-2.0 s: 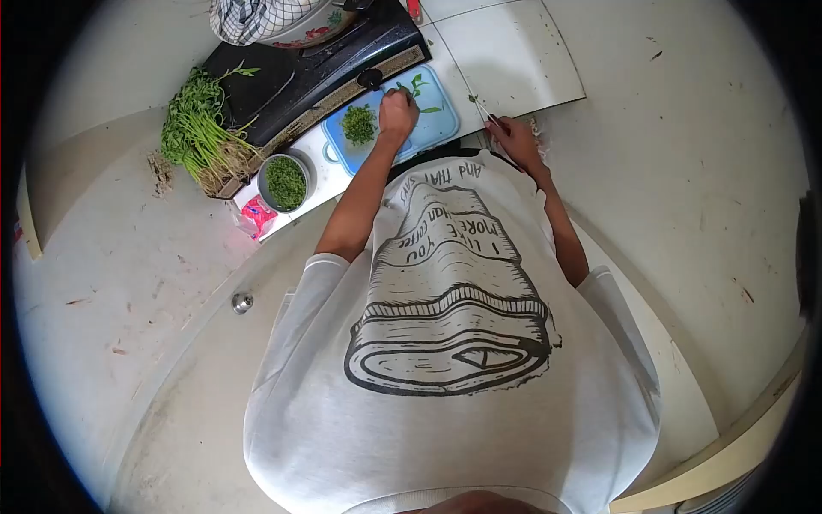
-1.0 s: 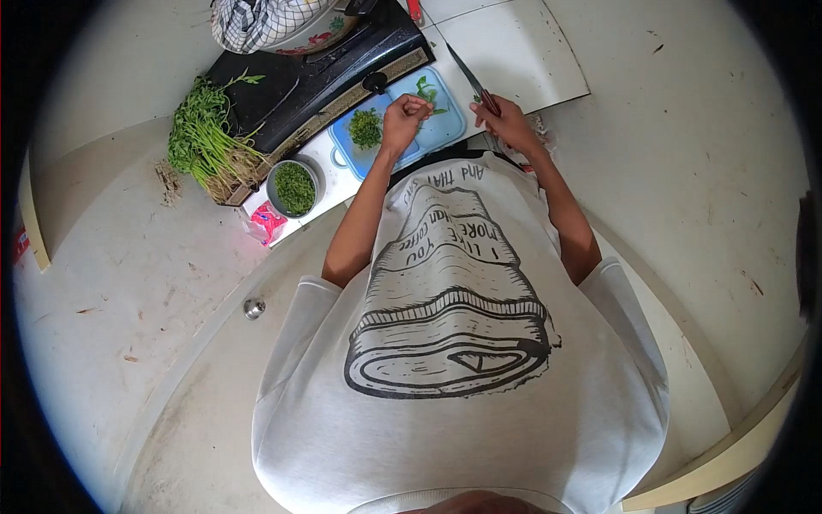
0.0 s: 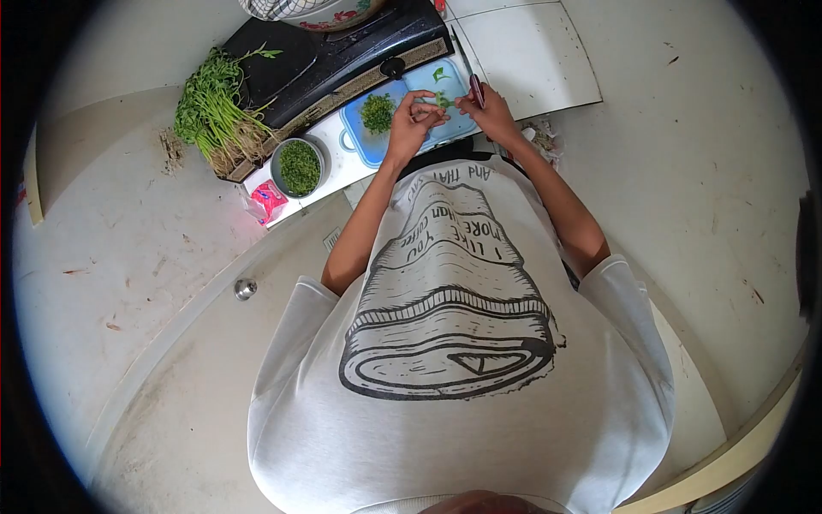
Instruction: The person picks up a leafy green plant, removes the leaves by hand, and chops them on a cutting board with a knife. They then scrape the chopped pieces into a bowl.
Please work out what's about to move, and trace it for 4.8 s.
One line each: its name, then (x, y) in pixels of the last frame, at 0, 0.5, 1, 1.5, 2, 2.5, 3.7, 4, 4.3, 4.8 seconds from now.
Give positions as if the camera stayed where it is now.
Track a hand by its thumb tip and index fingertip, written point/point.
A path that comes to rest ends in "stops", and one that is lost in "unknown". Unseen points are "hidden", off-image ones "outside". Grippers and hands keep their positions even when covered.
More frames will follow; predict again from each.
knife with dark red handle: (469, 72) (456, 83) (416, 101) (402, 113) (413, 124) stops
small leafy green sprig: (443, 103) (428, 111) hidden hidden hidden hidden hidden hidden hidden hidden
left hand: (443, 115)/(437, 99) (430, 115)/(415, 99) (367, 138)/(358, 131) (402, 161)/(404, 156) (383, 132)/(382, 127) (387, 127)/(387, 121) (397, 121)/(395, 117) stops
right hand: (458, 101)/(469, 101) (437, 119)/(446, 113) (421, 141)/(431, 129) (412, 146)/(421, 140) (423, 141)/(436, 137) (425, 136)/(440, 130) (434, 126)/(445, 118) (431, 127)/(443, 119) (433, 129)/(445, 120) (437, 133)/(448, 123)

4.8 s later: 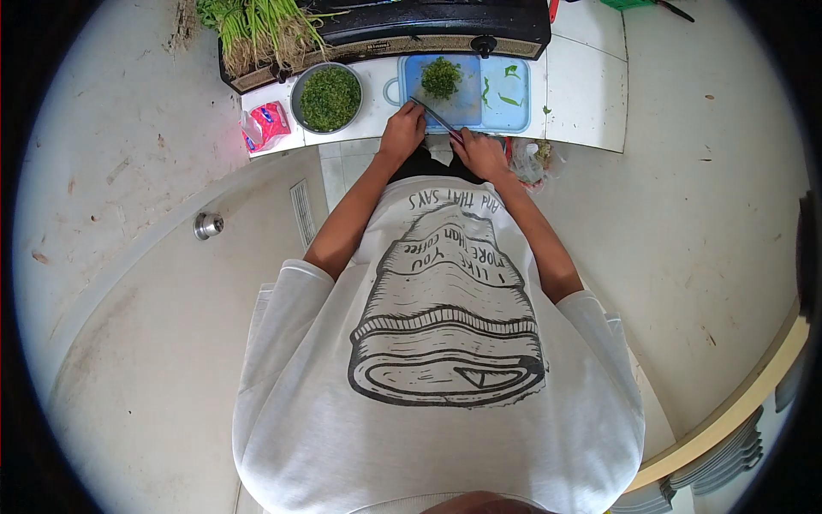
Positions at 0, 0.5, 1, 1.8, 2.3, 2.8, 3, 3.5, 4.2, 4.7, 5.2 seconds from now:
knife with dark red handle: (439, 120) (438, 122) (435, 123) (436, 129) (440, 133) (438, 135) (443, 131) (436, 135) (440, 136) (437, 138) (443, 133)
left hand: (422, 118)/(422, 113) (423, 122)/(425, 117) (423, 124)/(425, 120) (424, 131)/(426, 127) (425, 133)/(426, 130) (424, 134)/(425, 131) (425, 135)/(426, 132) (426, 137)/(427, 133) stops
right hand: (454, 143)/(466, 138) (451, 145)/(463, 138) (448, 148)/(462, 144) (447, 154)/(461, 150) (451, 158)/(462, 156) (450, 158)/(463, 156) (452, 155)/(465, 154) (443, 157)/(457, 155) (450, 159)/(463, 158) (445, 159)/(458, 158) (453, 156)/(467, 156)

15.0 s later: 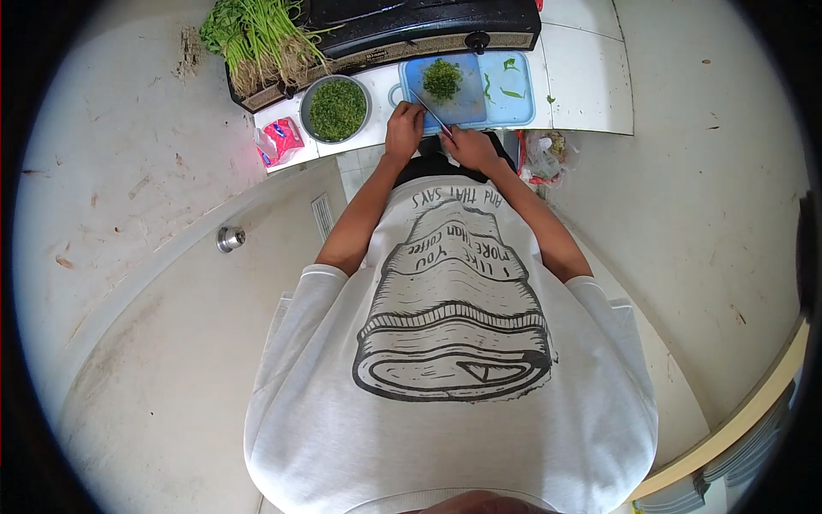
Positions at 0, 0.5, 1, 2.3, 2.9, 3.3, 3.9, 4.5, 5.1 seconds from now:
right hand: (441, 137)/(453, 136) (444, 133)/(457, 132) (438, 136)/(451, 135) (454, 133)/(466, 131) stops

